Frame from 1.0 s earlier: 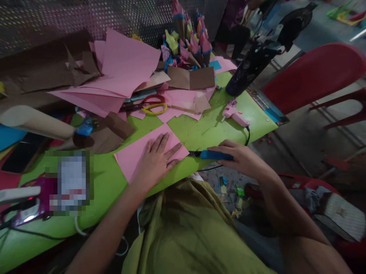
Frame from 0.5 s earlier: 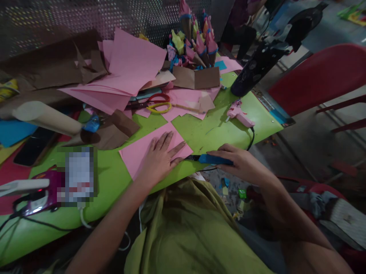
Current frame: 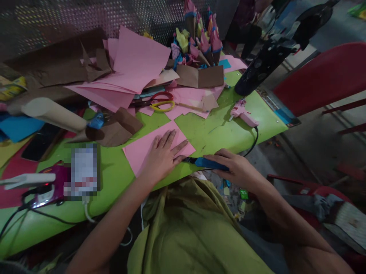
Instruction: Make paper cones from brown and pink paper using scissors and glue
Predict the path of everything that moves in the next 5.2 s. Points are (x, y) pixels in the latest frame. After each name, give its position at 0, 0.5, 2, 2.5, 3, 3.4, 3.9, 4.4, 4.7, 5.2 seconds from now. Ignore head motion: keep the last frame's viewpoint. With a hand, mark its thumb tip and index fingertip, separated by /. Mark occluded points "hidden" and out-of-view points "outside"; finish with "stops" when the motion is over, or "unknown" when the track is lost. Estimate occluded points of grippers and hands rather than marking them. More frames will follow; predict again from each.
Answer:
blue utility knife: (208, 164) (202, 168) (191, 177) (193, 177) (187, 181) (176, 190) (198, 146) (192, 98) (196, 102) (196, 102)
left hand: (184, 156)/(187, 139) (178, 155)/(184, 139) (173, 160)/(178, 144) (165, 166)/(171, 150) (165, 165)/(171, 149) (165, 166)/(171, 150) (160, 160)/(165, 147) (152, 151)/(147, 133) (152, 149)/(145, 137) (152, 151)/(152, 139)
right hand: (213, 168)/(203, 159) (208, 171)/(198, 163) (197, 182)/(185, 172) (196, 184)/(185, 174) (188, 189)/(176, 179) (179, 196)/(166, 187) (197, 159)/(191, 143) (195, 104)/(193, 95) (202, 144)/(192, 137) (212, 159)/(206, 154)

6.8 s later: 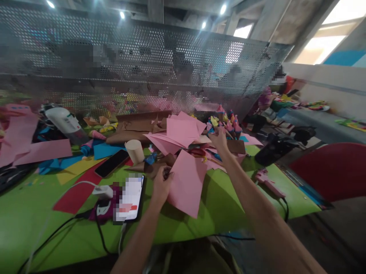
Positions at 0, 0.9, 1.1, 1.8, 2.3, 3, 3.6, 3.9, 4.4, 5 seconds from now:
pink paper sheet: (186, 183) (202, 197) (201, 200) (201, 192) (201, 192) (204, 191) (205, 190) (204, 191) stops
left hand: (173, 172)/(171, 169) (198, 230)/(205, 215) (204, 230)/(213, 218) (198, 198)/(197, 199) (195, 196)/(193, 200) (195, 195)/(192, 199) (195, 194)/(192, 198) (195, 195)/(192, 199) (194, 195)/(192, 199) (195, 195)/(197, 182)
right hand: (207, 134)/(209, 129) (229, 213)/(215, 210) (230, 218)/(215, 215) (234, 201)/(230, 199) (230, 197)/(230, 201) (232, 199)/(231, 199) (236, 199)/(233, 199) (236, 200)/(230, 199) (236, 203)/(223, 200) (235, 203)/(223, 200)

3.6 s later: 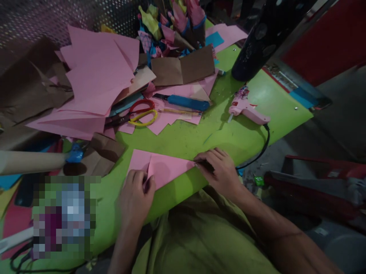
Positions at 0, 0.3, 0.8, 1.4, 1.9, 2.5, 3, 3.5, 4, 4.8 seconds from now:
left hand: (150, 177)/(147, 183) (150, 177)/(147, 183) (150, 177)/(148, 182) (149, 177)/(148, 161) (153, 180)/(168, 162) (156, 180)/(168, 163) (172, 185)/(177, 167) (176, 188)/(177, 167) (177, 189)/(180, 169) (154, 204)/(160, 185)
right hand: (197, 162)/(194, 163) (198, 162)/(191, 163) (200, 163)/(184, 165) (198, 164)/(185, 165) (202, 164)/(185, 165) (201, 164)/(185, 164) (202, 163)/(184, 162) (182, 198)/(169, 184) (197, 183)/(185, 173) (196, 184)/(184, 173)

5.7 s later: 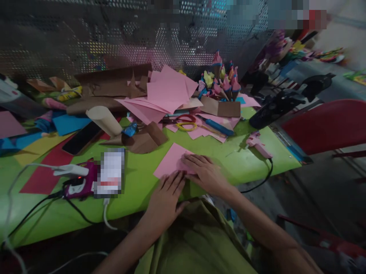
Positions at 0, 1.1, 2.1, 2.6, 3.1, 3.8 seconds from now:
pink paper sheet: (178, 163) (189, 168) (194, 177) (191, 169) (193, 166) (192, 164)
left hand: (188, 201)/(186, 176) (173, 183)/(182, 172) (177, 187)/(187, 177) (184, 198)/(185, 177) (180, 175)/(180, 177) (187, 183)/(193, 169)
right hand: (189, 172)/(182, 159) (199, 186)/(192, 172) (215, 191)/(203, 177) (216, 179)/(209, 179) (212, 170)/(213, 175) (211, 169)/(216, 176)

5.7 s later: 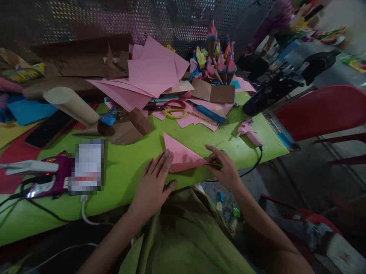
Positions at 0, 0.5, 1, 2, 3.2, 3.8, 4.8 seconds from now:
blue utility knife: (209, 113) (209, 113) (209, 113) (209, 113) (219, 105) (231, 169) (234, 178)
pink paper sheet: (181, 157) (187, 167) (180, 158) (181, 154) (180, 156) stops
left hand: (174, 179)/(173, 154) (166, 181)/(179, 169) (169, 182)/(173, 168) (171, 183)/(178, 166) (178, 165)/(186, 161) (188, 163)/(187, 163) (197, 173)/(203, 159)
right hand: (208, 163)/(202, 150) (209, 167)/(202, 170) (204, 162)/(204, 162) (212, 168)/(207, 159) (225, 117)/(222, 105) (243, 177)/(228, 165) (236, 183)/(226, 172)

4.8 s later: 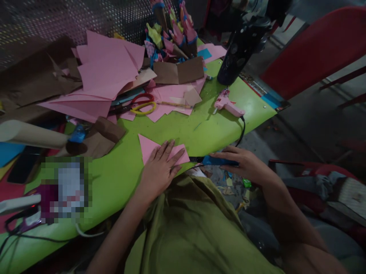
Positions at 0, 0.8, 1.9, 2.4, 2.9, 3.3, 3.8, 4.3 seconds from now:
blue utility knife: (216, 161) (208, 168) (194, 178) (218, 160) (218, 156) (205, 166) (196, 173) (194, 174)
pink paper sheet: (162, 154) (163, 154) (167, 152) stops
left hand: (179, 165)/(184, 149) (184, 164)/(184, 146) (171, 160)/(176, 145) (170, 161)/(164, 143) (169, 161)/(168, 146) (170, 160)/(172, 144) (170, 160)/(173, 143) (164, 160)/(171, 144)
right hand: (219, 165)/(209, 156) (213, 172)/(202, 163) (202, 180)/(190, 171) (224, 167)/(215, 154) (223, 161)/(216, 150) (211, 170)/(202, 159) (202, 176)/(192, 166) (200, 177)/(190, 168)

